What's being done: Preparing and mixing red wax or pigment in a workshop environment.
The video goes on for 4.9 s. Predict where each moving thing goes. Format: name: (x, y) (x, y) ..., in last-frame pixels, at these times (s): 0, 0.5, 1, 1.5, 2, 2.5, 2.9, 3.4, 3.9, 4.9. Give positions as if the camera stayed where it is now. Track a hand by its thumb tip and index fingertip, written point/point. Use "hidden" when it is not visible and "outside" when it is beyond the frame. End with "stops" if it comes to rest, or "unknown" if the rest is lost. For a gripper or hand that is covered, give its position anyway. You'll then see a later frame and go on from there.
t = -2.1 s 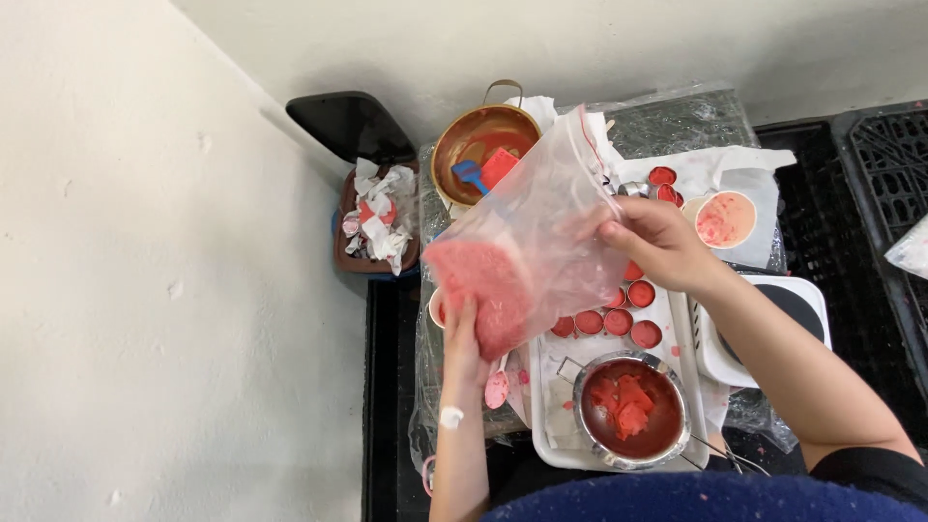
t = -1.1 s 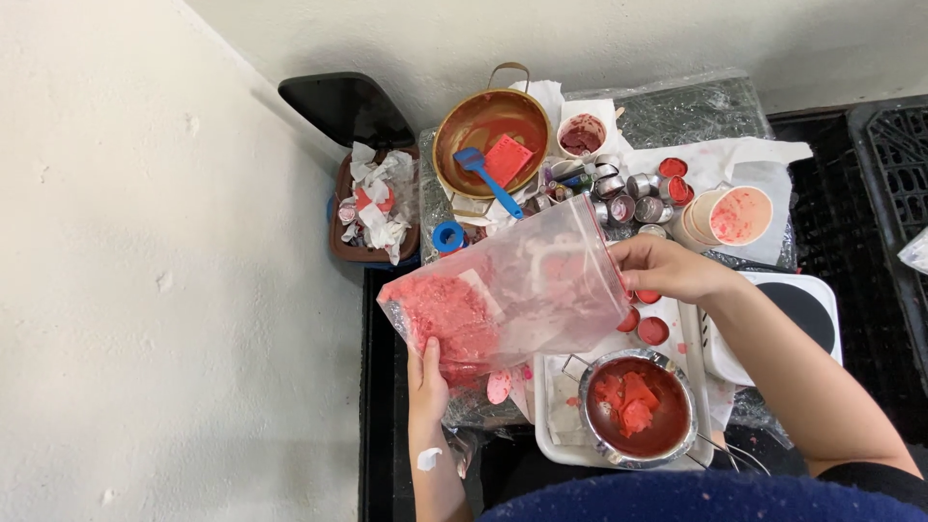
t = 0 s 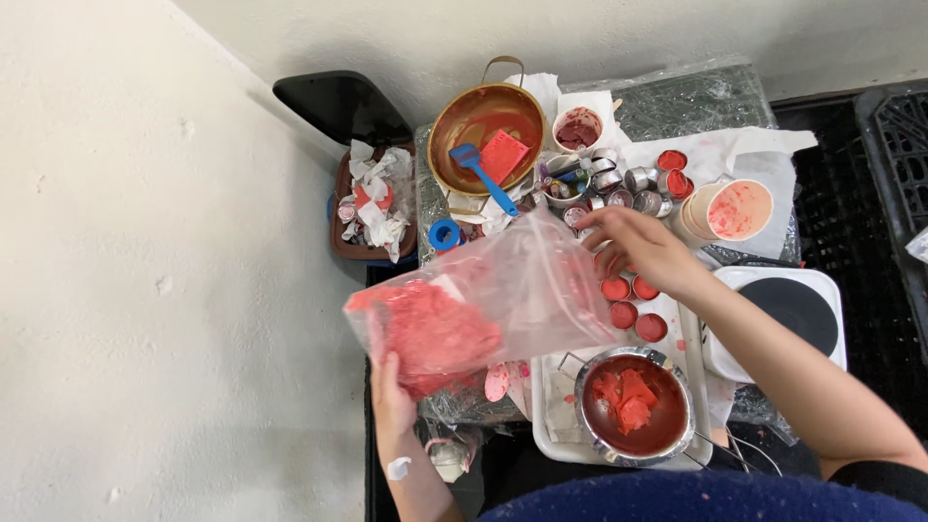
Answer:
clear zip bag of red wax granules: (481, 304) (449, 308) (452, 301) (456, 302) (496, 308) (536, 317) (560, 310) (570, 312) (576, 322) (489, 336)
long white plastic spoon: (499, 376) (499, 376) (495, 361) (555, 344) (646, 317) (706, 372) (706, 351) (653, 353) (650, 358) (769, 388)
left hand: (399, 353)/(382, 316) (370, 360)/(358, 328) (375, 353)/(365, 324) (372, 359)/(363, 328) (409, 357)/(393, 318) (443, 358)/(438, 323) (459, 353)/(456, 319) (476, 356)/(468, 318) (479, 362)/(476, 327) (408, 378)/(398, 340)
right hand: (593, 239)/(580, 234) (513, 264)/(492, 273) (508, 281)/(493, 284) (538, 297)/(535, 292) (704, 320)/(688, 301) (789, 376)/(785, 369) (759, 343)/(755, 333) (702, 348)/(696, 337) (703, 351)/(694, 339) (828, 395)/(819, 394)

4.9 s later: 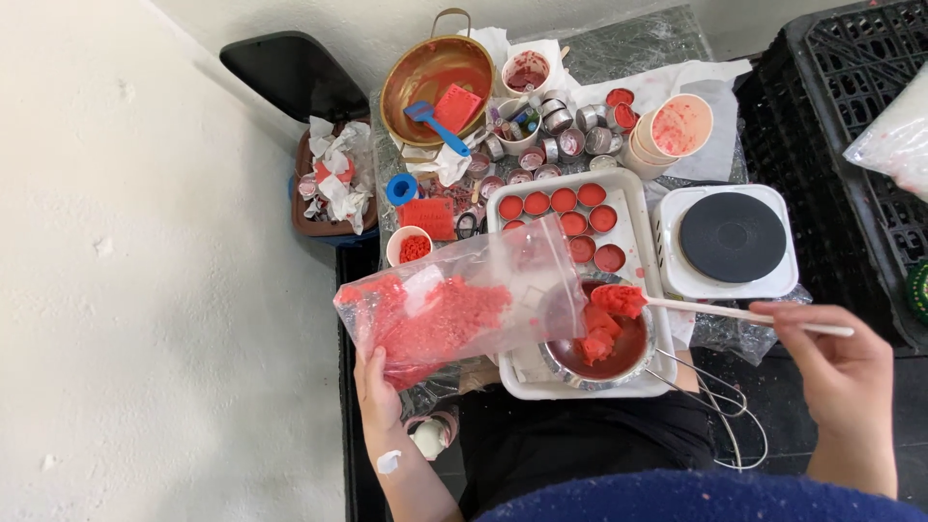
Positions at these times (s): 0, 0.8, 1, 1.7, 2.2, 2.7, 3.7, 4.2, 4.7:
clear zip bag of red wax granules: (461, 302) (508, 296) (508, 290) (511, 298) (473, 303) (472, 303) (521, 301) (493, 301) (463, 301)
long white plastic spoon: (725, 312) (613, 301) (596, 309) (632, 308) (705, 315) (712, 320) (587, 315) (636, 309) (702, 320)
left hand: (382, 349)/(370, 313) (413, 336)/(406, 298) (416, 332)/(410, 294) (418, 331)/(414, 297) (387, 342)/(381, 307) (384, 342)/(380, 307) (424, 328)/(422, 293) (404, 335)/(398, 298) (380, 337)/(370, 295)
right hand: (786, 320)/(777, 320) (670, 321)/(660, 318) (653, 327)/(642, 321) (687, 310)/(679, 303) (758, 322)/(750, 322) (767, 341)/(757, 341) (651, 320)/(637, 308) (698, 309)/(684, 306) (768, 328)/(753, 323)

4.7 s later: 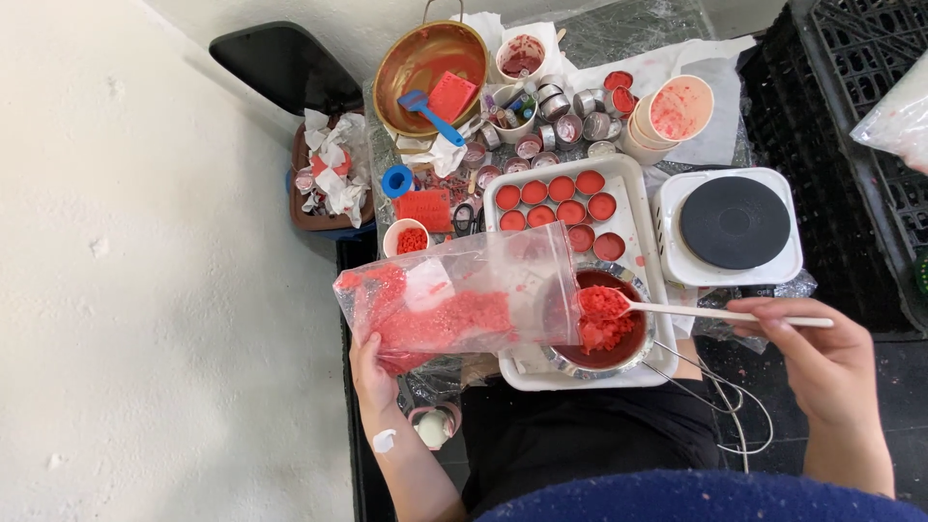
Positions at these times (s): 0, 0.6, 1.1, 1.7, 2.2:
clear zip bag of red wax granules: (460, 297) (463, 294) (495, 290) (510, 289) (472, 295)
long white plastic spoon: (703, 312) (694, 306) (583, 310) (591, 298) (658, 305)
left hand: (377, 337)/(365, 294) (379, 332)/(369, 291) (403, 325)/(396, 285) (411, 323)/(408, 284) (381, 331)/(377, 294)
right hand: (771, 319)/(756, 315) (746, 321)/(737, 317) (637, 328)/(622, 321) (650, 302)/(640, 293) (723, 308)/(711, 305)

